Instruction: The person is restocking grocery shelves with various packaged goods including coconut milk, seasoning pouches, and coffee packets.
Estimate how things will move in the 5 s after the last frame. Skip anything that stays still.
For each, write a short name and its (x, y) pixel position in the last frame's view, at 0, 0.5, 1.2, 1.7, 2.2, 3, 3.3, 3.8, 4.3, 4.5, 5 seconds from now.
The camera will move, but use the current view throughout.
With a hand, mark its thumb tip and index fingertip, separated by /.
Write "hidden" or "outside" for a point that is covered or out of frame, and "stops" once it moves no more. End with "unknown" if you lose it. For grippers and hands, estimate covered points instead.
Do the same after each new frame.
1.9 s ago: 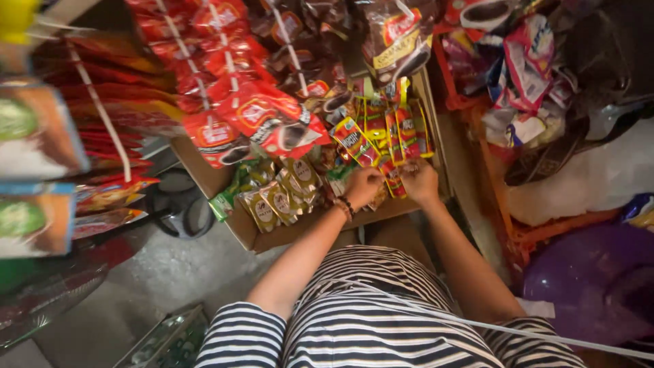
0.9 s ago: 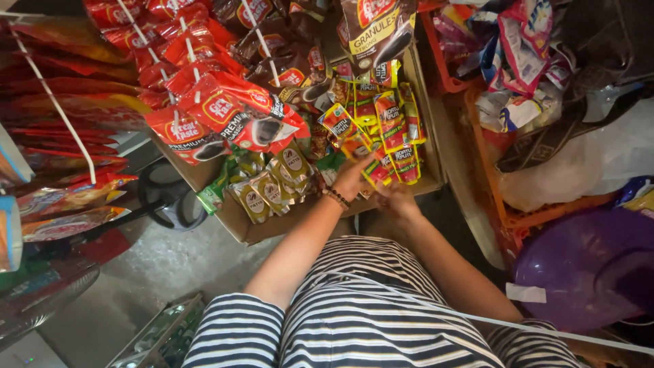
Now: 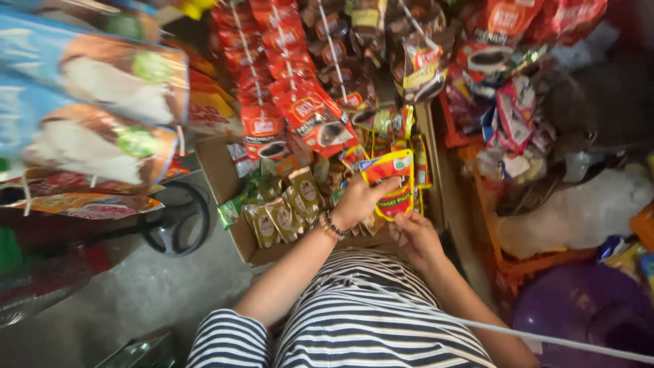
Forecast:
red and yellow Datu Puti soy sauce pouch: (391, 185) (328, 137) outside outside outside outside stops
red and yellow Datu Puti soy sauce pouch: hidden hidden hidden hidden hidden hidden hidden (397, 163) (390, 168) (392, 167) (382, 173)
left hand: (398, 181)/(402, 168) (313, 142)/(324, 103) unknown
right hand: (398, 214)/(398, 215) (364, 174)/(364, 171) (227, 56)/(223, 57) (231, 43)/(230, 55) outside (348, 93)/(338, 94) (395, 150)/(391, 150) (388, 186)/(387, 190) (393, 190)/(388, 192) (391, 190)/(390, 196) (390, 197)/(387, 203)

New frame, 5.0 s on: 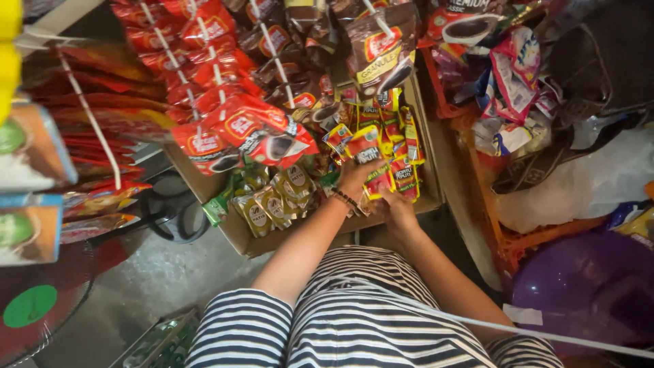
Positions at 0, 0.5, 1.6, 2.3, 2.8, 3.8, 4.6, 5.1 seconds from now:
red and yellow Datu Puti soy sauce pouch: (371, 162) (382, 176) outside outside outside outside stops
red and yellow Datu Puti soy sauce pouch: (404, 177) (404, 177) (404, 177) (404, 177) (404, 177) (404, 177) (404, 177) (387, 175)
left hand: (382, 163)/(378, 154) (393, 192)/(393, 170) unknown
right hand: (381, 185)/(379, 191) (382, 205)/(380, 202) (87, 135)/(120, 114) outside/(69, 109) (17, 99)/(99, 112) (231, 107)/(265, 133) (397, 182)/(397, 185) (390, 189)/(405, 175)

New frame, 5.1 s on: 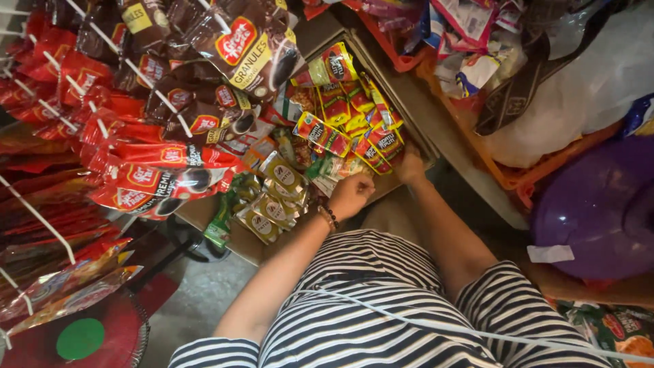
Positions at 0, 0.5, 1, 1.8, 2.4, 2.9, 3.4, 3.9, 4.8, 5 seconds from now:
red and yellow Datu Puti soy sauce pouch: (385, 143) (375, 157) (365, 186) (257, 273) outside outside outside outside outside outside
left hand: (374, 189)/(372, 186) (366, 176)/(359, 173) (356, 147)/(365, 142) (138, 309)/(158, 279) unknown
right hand: (395, 156)/(407, 136) (373, 161)/(374, 154) (370, 209)/(364, 188) (302, 244)/(298, 217) outside outside outside outside (323, 172)/(321, 157) (358, 167)/(363, 158)

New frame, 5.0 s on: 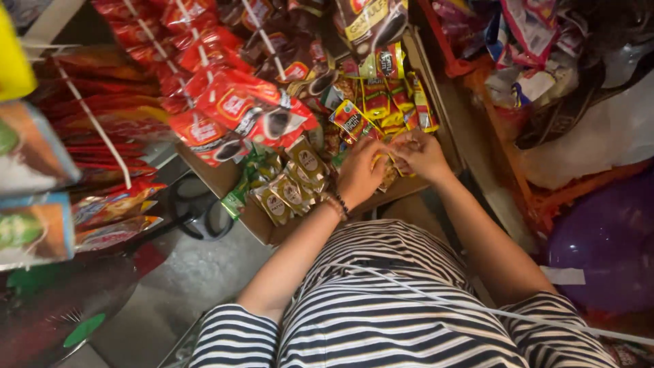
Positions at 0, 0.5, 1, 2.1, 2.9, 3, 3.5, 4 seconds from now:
red and yellow Datu Puti soy sauce pouch: hidden (398, 156) (386, 163) (301, 172) outside outside outside outside
left hand: (384, 159)/(384, 148) (392, 182)/(391, 177) (389, 181)/(379, 171) (134, 174)/(131, 146) unknown
right hand: (393, 148)/(397, 141) (399, 171)/(406, 160) (383, 174)/(389, 162) (331, 173)/(327, 134) outside outside outside outside

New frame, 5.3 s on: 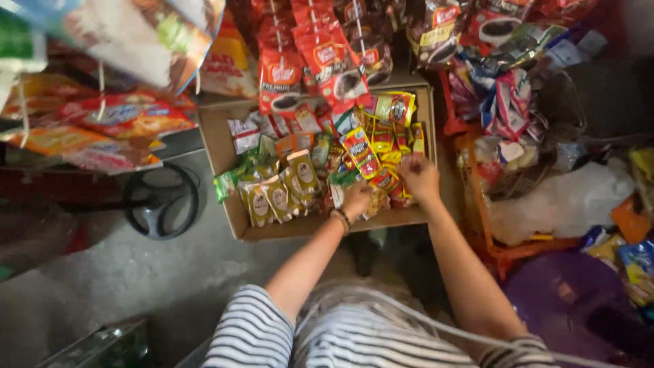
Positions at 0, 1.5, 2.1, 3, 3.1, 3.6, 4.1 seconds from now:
red and yellow Datu Puti soy sauce pouch: (386, 180) (368, 181) (295, 165) outside outside outside outside
left hand: (371, 186)/(371, 185) (341, 169)/(347, 163) (277, 207)/(262, 169) unknown
right hand: (399, 168)/(404, 168) (361, 205)/(365, 185) (320, 179)/(315, 168) outside outside outside outside

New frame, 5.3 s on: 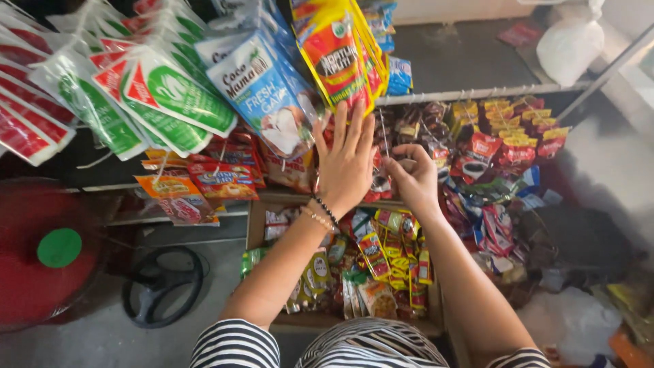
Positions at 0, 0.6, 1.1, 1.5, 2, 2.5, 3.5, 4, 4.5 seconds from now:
red and yellow Datu Puti soy sauce pouch: hidden hidden (405, 271) (395, 268) (393, 271) (396, 270) (396, 266) (376, 204) (324, 94)
left hand: (372, 149)/(370, 112) (397, 243)/(396, 237) (387, 293)/(388, 291) (389, 304)/(390, 305) (386, 304)/(386, 304) (386, 307)/(385, 305) (393, 242)/(395, 236) (371, 175)/(375, 168) (307, 33)/(311, 33)
right hand: (386, 160)/(394, 153) (408, 229)/(412, 226) (398, 290)/(402, 281) (386, 285)/(405, 273) (387, 271)/(392, 271) (391, 267)/(389, 269) (395, 280)/(396, 273) (379, 224)/(390, 218) (323, 126)/(332, 113)

